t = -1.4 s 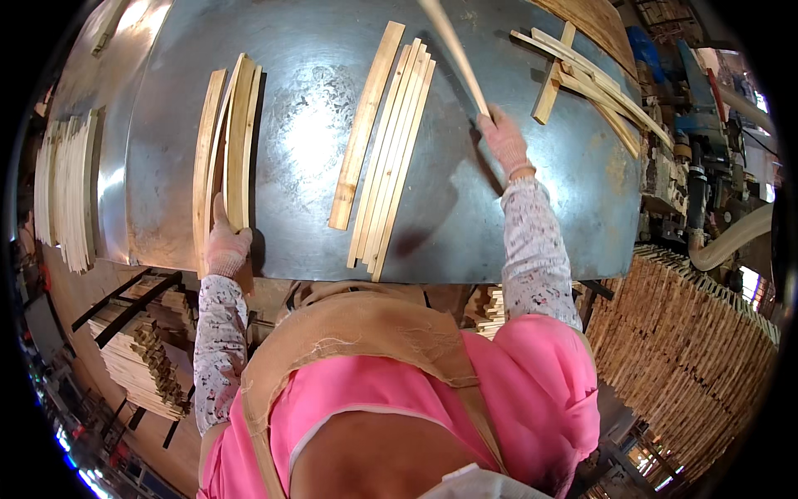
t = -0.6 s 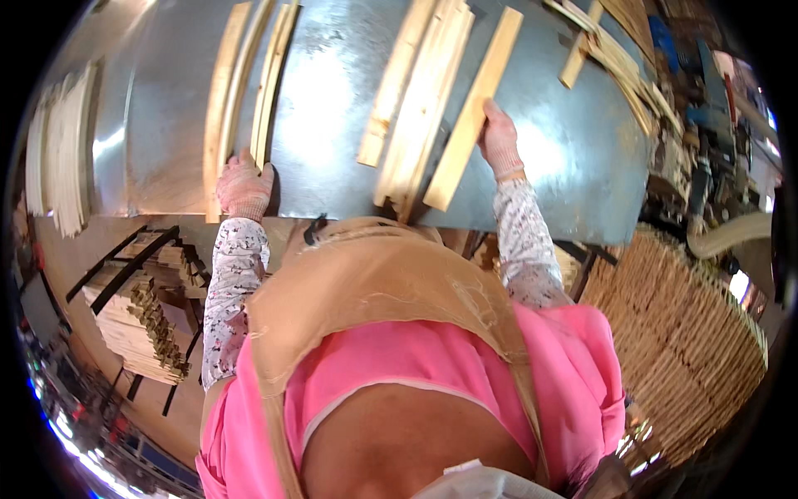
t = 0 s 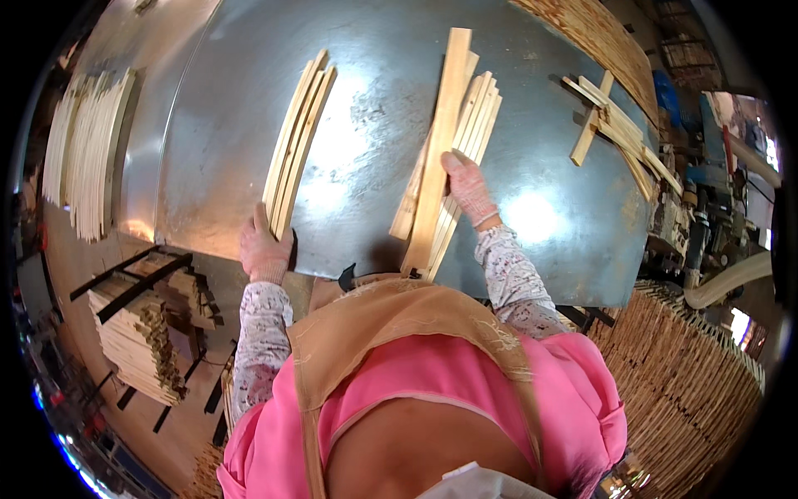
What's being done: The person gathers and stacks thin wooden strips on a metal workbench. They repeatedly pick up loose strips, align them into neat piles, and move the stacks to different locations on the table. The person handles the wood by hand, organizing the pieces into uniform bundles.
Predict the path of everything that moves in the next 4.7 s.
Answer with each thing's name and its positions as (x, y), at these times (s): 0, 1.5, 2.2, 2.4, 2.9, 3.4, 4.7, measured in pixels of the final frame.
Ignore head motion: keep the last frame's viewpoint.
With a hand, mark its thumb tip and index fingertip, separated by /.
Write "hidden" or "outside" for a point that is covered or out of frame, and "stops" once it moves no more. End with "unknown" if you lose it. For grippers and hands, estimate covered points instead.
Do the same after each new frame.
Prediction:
narrow bundle of wooden strips: (293, 147) (290, 170) stops
wide bundle of wooden strips: (459, 162) (446, 152) (429, 164) stops
knotted wooden strip: (594, 119) (594, 119) (532, 154) (522, 146) (492, 152) (476, 169) hidden
left hand: (286, 231)/(258, 202) (450, 203)/(420, 155) (529, 195)/(523, 195) (513, 192)/(508, 189) (463, 231)/(454, 215) (438, 237)/(411, 192) (547, 214)/(535, 205)
right hand: (445, 153)/(437, 156) (452, 198)/(453, 189) (595, 147)/(592, 137) (589, 100)/(588, 103) (562, 226)/(571, 209) (487, 185)/(503, 166) (605, 208)/(610, 201)

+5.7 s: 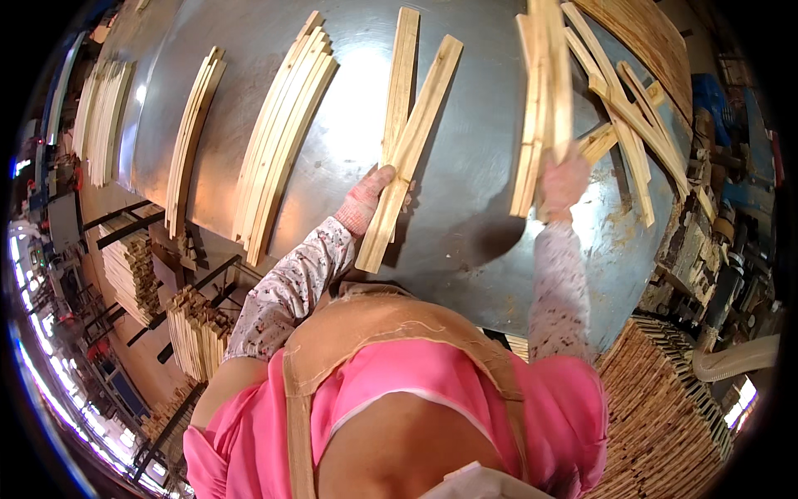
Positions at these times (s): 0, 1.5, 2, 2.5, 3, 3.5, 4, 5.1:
pale wooden strip: (399, 106) (395, 131) (330, 161) (314, 129) (306, 138) hidden hidden hidden
pale wooden strip: (411, 150) (420, 148) (415, 128) hidden hidden hidden hidden hidden
flat wooden strip: (559, 81) (326, 185) (326, 185) (326, 185) (352, 187) (282, 145) (285, 155) hidden
long wooden strip: (532, 112) (532, 112) (532, 112) (532, 112) (407, 159) (299, 133) (264, 113) (322, 116)
flat wooden strip: hidden hidden hidden (441, 195) (441, 195) (441, 195) (411, 184) hidden
left hand: (394, 170)/(405, 174) (381, 214)/(369, 172) (319, 162)/(338, 157) (296, 196)/(275, 150) (390, 198)/(387, 176) (251, 155)/(274, 145) (254, 178)/(241, 161) (305, 180)/(271, 146)
right hand: (549, 148)/(569, 147) (483, 121)/(487, 108) (392, 168)/(423, 146) (315, 176)/(336, 154) (388, 212)/(408, 194) (310, 194)/(333, 170) (413, 195)/(437, 180) (609, 48)/(629, 53)

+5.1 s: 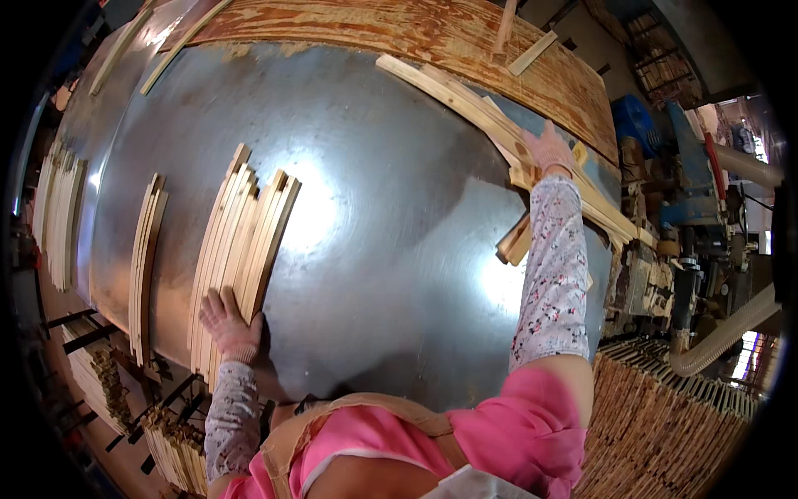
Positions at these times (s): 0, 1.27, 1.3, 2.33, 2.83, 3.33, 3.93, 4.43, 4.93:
long wooden strip: (449, 97) (362, 231) (361, 237) (188, 224) (146, 270) hidden hidden hidden hidden
flat wooden strip: hidden (451, 254) (450, 263) (292, 294) (219, 297) hidden hidden hidden hidden
short wooden strip: hidden (576, 275) (570, 280) (550, 309) (550, 309) (518, 295) (606, 237) hidden hidden
yellowish wooden strip: hidden hidden hidden hidden (506, 350) (506, 350) (317, 278) (239, 292) (229, 264)
reddish wooden strip: hidden (404, 235) (406, 243) (410, 264) stops
knotted wooden strips: hidden (497, 316) (493, 329) (485, 352) stops
left hand: (258, 315)/(222, 283) (256, 307)/(222, 277) (257, 309)/(223, 278) (179, 298)/(177, 278) (175, 331)/(169, 320) (397, 329)/(399, 313) (297, 325)/(316, 321) (219, 329)/(249, 331) (224, 342)/(238, 338)
right hand: (530, 133)/(550, 128) (488, 290)/(489, 275) (482, 298)/(486, 282) (274, 347)/(300, 316) (230, 361)/(244, 322) (463, 339)/(475, 326) (505, 303)/(507, 279) (359, 166)/(365, 143) (252, 310)/(256, 282)

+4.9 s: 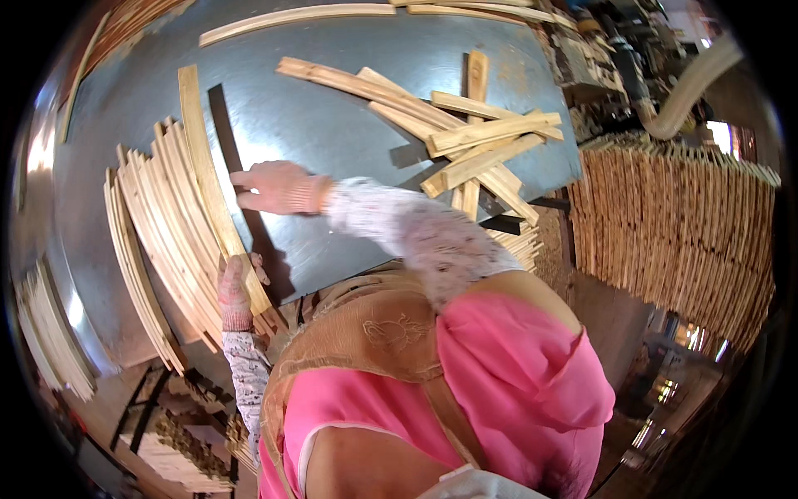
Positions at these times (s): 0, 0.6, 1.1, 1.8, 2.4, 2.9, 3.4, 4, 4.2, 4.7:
yellowish wooden strip: (207, 175) (308, 125) (252, 155) (270, 150) (331, 119) (217, 165) (292, 136) (279, 169) (272, 176) (273, 171)
flat wooden strip: (493, 130) (448, 84) (325, 146) (273, 129) (334, 98) hidden hidden hidden hidden hidden
flat wooden strip: hidden hidden (497, 139) (483, 157) (410, 121) (210, 145) (298, 110) hidden hidden hidden
pale wooden strip: hidden hidden hidden (525, 128) (525, 128) (525, 128) (480, 88) (298, 137) (286, 146) hidden
pale wooden strip: (496, 114) (496, 114) (496, 114) (496, 114) (496, 114) (496, 114) (496, 114) (492, 110) (454, 87) (274, 152)
left hand: (237, 256)/(249, 251) (328, 188)/(323, 183) (281, 211)/(273, 203) (300, 228)/(277, 200) (356, 195)/(335, 170) (267, 247)/(237, 231) (331, 211)/(302, 188) (304, 228)/(267, 210) (304, 230)/(270, 215) (308, 233)/(260, 223)
right hand: (248, 203)/(239, 182) (446, 97)/(443, 87) (321, 94)/(308, 111) (491, 164)/(486, 145) (425, 50)/(402, 59) (240, 228)/(233, 215) (425, 109)/(428, 106) (498, 115)/(499, 106) (468, 92)/(460, 99) (281, 173)/(283, 174)

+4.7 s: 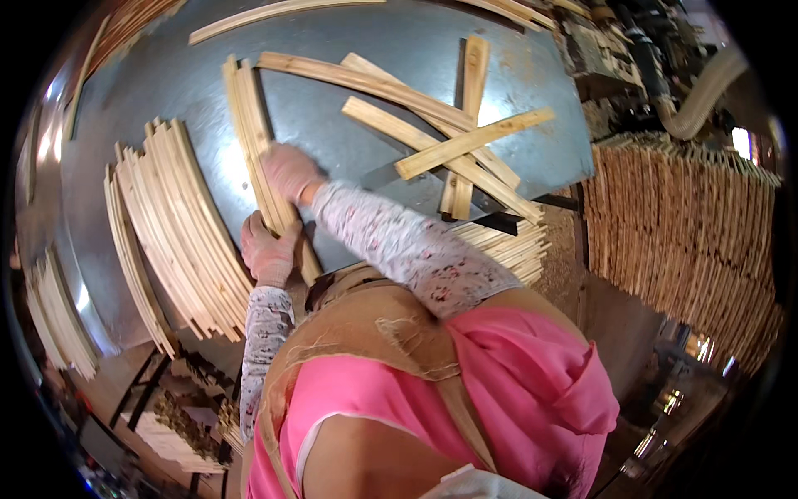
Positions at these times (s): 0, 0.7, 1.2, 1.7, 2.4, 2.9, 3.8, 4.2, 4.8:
yellowish wooden strip: (262, 162) (228, 170) (183, 183) hidden hidden hidden hidden hidden hidden
reddish wooden strip: (368, 82) (350, 85) (348, 81) (256, 192) hidden hidden hidden hidden hidden
pale wooden strip: (434, 115) (434, 115) (434, 115) (434, 115) (434, 115) (394, 100) (269, 149) (228, 149) (229, 164)
long wooden strip: (443, 152) (443, 152) (443, 152) (443, 152) (351, 122) (212, 185) hidden hidden hidden
knotted wooden strips: (466, 127) (466, 127) (466, 127) (466, 127) (466, 127) (466, 127) (324, 143) (206, 173) hidden
long pale wooden strip: (284, 9) (284, 9) (284, 9) (284, 9) (284, 9) (284, 9) (284, 9) (284, 9) (262, 17)
left hand: (294, 225)/(249, 213) (250, 231)/(241, 206) (221, 255)/(177, 253) (212, 275)/(171, 268) (372, 191)/(341, 165) (261, 214)/(224, 198) (286, 188)/(288, 181) (244, 175)/(253, 173) (293, 220)/(258, 205)
right hand: (269, 164)/(272, 165) (418, 127)/(421, 103) (263, 172)/(258, 148) (279, 221)/(282, 214) (346, 132)/(344, 119) (419, 144)/(425, 122) (341, 155)/(340, 136) (282, 195)/(280, 197) (310, 4)/outside

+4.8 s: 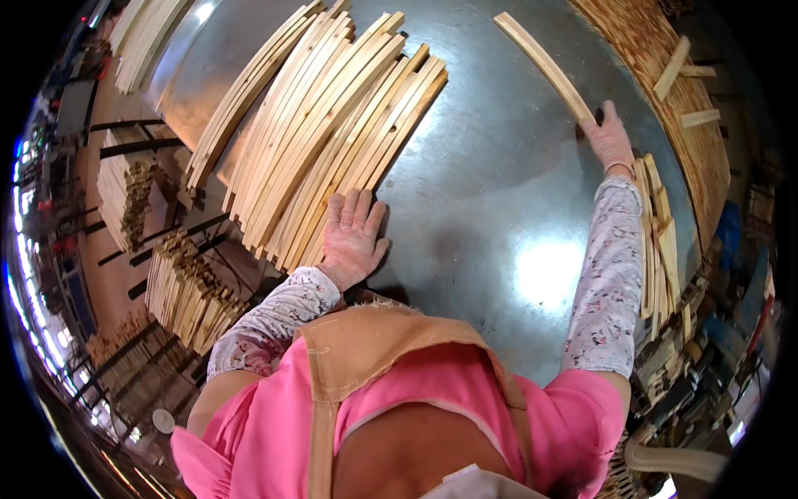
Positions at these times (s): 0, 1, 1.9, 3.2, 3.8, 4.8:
wide bundle of wooden strips: (327, 140) (327, 140) (327, 140) (327, 140) (327, 140) (349, 111)
long pale wooden strip: (551, 72) (434, 148) hidden hidden hidden hidden
flat wooden strip: hidden hidden (445, 398) (385, 188) (425, 157) outside
left hand: (386, 243)/(379, 203) (382, 240)/(383, 199) (428, 285)/(444, 271) (308, 219)/(278, 181) (297, 216)/(277, 188) (381, 58)/(375, 34)
right hand: (587, 116)/(600, 103) (409, 182)/(394, 176) (447, 387)/(442, 383) (376, 212)/(384, 203) (433, 156)/(434, 169) (442, 87)/(455, 62)

